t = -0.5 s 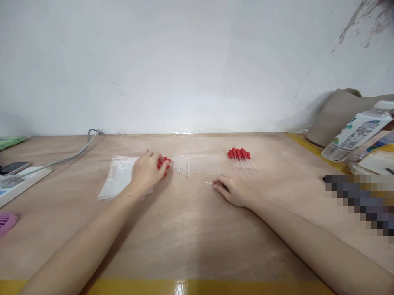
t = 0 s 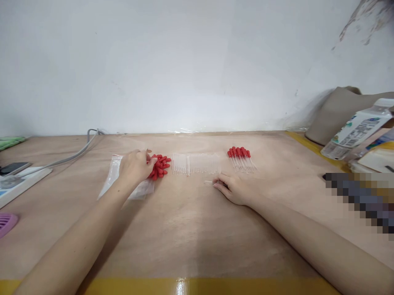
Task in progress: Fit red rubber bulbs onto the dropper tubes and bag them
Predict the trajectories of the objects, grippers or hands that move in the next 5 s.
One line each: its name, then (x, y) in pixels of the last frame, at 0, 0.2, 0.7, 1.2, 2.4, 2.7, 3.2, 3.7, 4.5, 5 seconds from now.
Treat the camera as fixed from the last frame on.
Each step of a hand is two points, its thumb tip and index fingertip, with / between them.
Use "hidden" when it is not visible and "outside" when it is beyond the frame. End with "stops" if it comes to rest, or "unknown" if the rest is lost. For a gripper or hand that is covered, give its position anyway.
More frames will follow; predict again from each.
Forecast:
red rubber bulb: (150, 158) (191, 176) (195, 183) (198, 182) (200, 187) (201, 190) (199, 187) (198, 188) (237, 145) (240, 147)
left hand: (158, 158)/(151, 163) (187, 178)/(184, 179) (199, 183)/(200, 185) (200, 184)/(201, 184) (201, 189)/(204, 188) (204, 191)/(206, 189) (200, 189)/(201, 188) stops
right hand: (217, 185)/(214, 186) (218, 183)/(215, 185) (217, 182)/(215, 184) (214, 185)/(212, 186) (215, 186)/(213, 189) (209, 187)/(212, 195) (215, 187)/(214, 192) (216, 186)/(221, 196) (242, 156)/(243, 161) (232, 159)/(234, 163)

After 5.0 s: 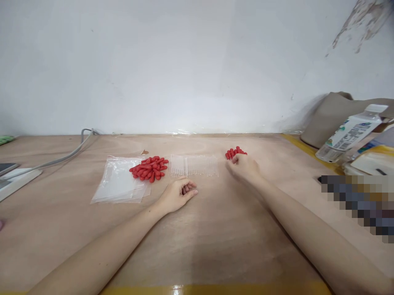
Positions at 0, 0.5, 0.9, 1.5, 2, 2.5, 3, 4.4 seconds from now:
clear dropper tube: hidden hidden hidden (213, 177) (213, 175) (213, 176) (207, 183) (206, 189)
red rubber bulb: hidden hidden hidden hidden (164, 167) (189, 186) (195, 185) (194, 190)
left hand: (197, 191)/(196, 189) (197, 191)/(196, 189) (197, 191)/(197, 190) (165, 164)/(161, 165) (165, 164)/(165, 166) (191, 189)/(195, 184) (195, 185)/(195, 186) (198, 194)/(200, 193)
right hand: (229, 162)/(232, 166) (219, 165)/(220, 164) (220, 167)/(221, 168) (220, 181)/(213, 177) (221, 180)/(215, 177) (222, 179)/(217, 178) (216, 186)/(211, 185) (215, 190)/(210, 192)

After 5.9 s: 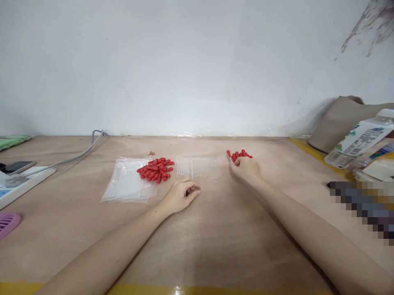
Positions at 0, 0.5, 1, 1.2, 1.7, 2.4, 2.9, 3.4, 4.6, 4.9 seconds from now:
clear dropper tube: hidden hidden hidden hidden hidden (220, 173) (219, 178) (218, 175) (213, 191) (213, 190)
red rubber bulb: hidden hidden hidden hidden hidden hidden (172, 165) (204, 190) stops
left hand: (200, 192)/(201, 190) (200, 191)/(202, 190) (200, 191)/(202, 190) (200, 191)/(202, 190) (200, 192)/(202, 190) (182, 171)/(182, 172) (173, 165)/(173, 166) (202, 195)/(203, 196) (206, 194)/(209, 195) (206, 194)/(208, 194)
right hand: (234, 164)/(235, 170) (229, 164)/(231, 171) (228, 165)/(230, 171) (227, 167)/(229, 172) (228, 167)/(231, 169) (229, 180)/(222, 177) (228, 181)/(223, 182) (228, 181)/(222, 180) (220, 190)/(215, 192) (220, 190)/(215, 192)

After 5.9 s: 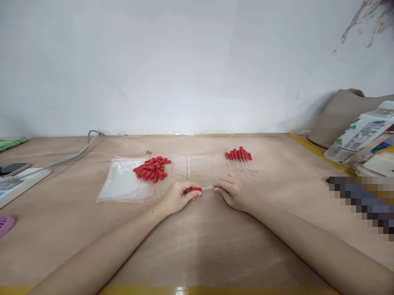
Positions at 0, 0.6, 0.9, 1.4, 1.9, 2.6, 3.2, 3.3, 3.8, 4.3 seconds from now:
clear dropper tube: (208, 188) (208, 189) (220, 175) hidden hidden hidden hidden hidden hidden hidden
red rubber bulb: (196, 189) (196, 190) (209, 169) (232, 154) hidden hidden hidden hidden hidden hidden
red rubber bulb: hidden hidden hidden hidden hidden hidden (149, 156) (162, 153) (193, 191) (195, 186)
left hand: (201, 193)/(202, 192) (201, 193)/(202, 190) (199, 191)/(200, 178) (199, 192)/(201, 190) (200, 192)/(202, 189) (180, 169)/(175, 175) (152, 157)/(148, 158) (161, 157)/(159, 156) (197, 194)/(197, 186) (198, 187)/(199, 187)
right hand: (217, 188)/(214, 191) (212, 189)/(215, 196) (226, 178)/(224, 181) (231, 160)/(237, 168) (222, 164)/(224, 168) (227, 184)/(217, 181) (222, 183)/(219, 182) (222, 182)/(217, 180) (221, 183)/(218, 184) (215, 188)/(208, 187)

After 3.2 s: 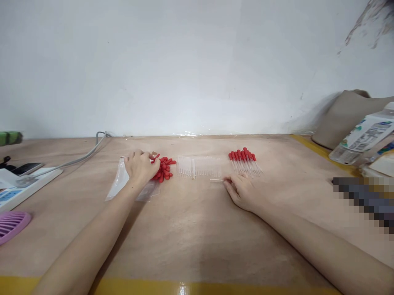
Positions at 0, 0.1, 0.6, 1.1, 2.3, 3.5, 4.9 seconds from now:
clear dropper tube: (217, 180) (218, 179) (219, 182) (213, 185) (213, 192) (212, 192) (238, 164)
red rubber bulb: (156, 157) (168, 153) (198, 191) (201, 186) (204, 192) (201, 192) (235, 154)
left hand: (158, 158)/(154, 158) (167, 158)/(165, 157) (203, 194)/(203, 186) (203, 186)/(205, 186) (207, 195)/(209, 197) (205, 196)/(207, 192) (199, 191)/(204, 182)
right hand: (227, 183)/(223, 182) (227, 182)/(221, 180) (226, 183)/(222, 184) (221, 188)/(213, 187) (220, 191)/(215, 193) (217, 193)/(217, 196) (238, 159)/(240, 166)

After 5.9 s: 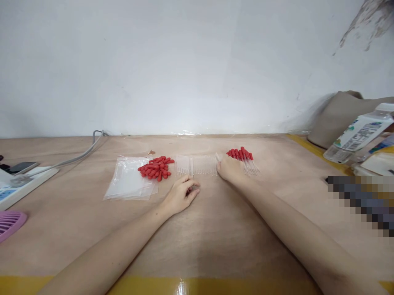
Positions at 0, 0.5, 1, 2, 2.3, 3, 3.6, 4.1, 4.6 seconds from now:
clear dropper tube: (218, 159) (218, 171) (217, 173) (217, 175) (214, 180) (212, 187) stops
red rubber bulb: hidden hidden (158, 164) (199, 186) (201, 188) (202, 186) (199, 187) stops
left hand: (197, 189)/(201, 188) (172, 164)/(170, 166) (165, 164)/(159, 166) (196, 190)/(200, 181) (204, 188)/(206, 188) (204, 188)/(207, 187) (204, 189)/(206, 186) (204, 191)/(205, 189) (203, 192)/(205, 189)
right hand: (221, 162)/(223, 163) (225, 176)/(220, 174) (225, 177)/(220, 176) (224, 178)/(222, 180) (221, 182)/(217, 180) (218, 186)/(211, 188) (219, 189)/(214, 185) (218, 188)/(215, 190) (214, 188)/(214, 194)

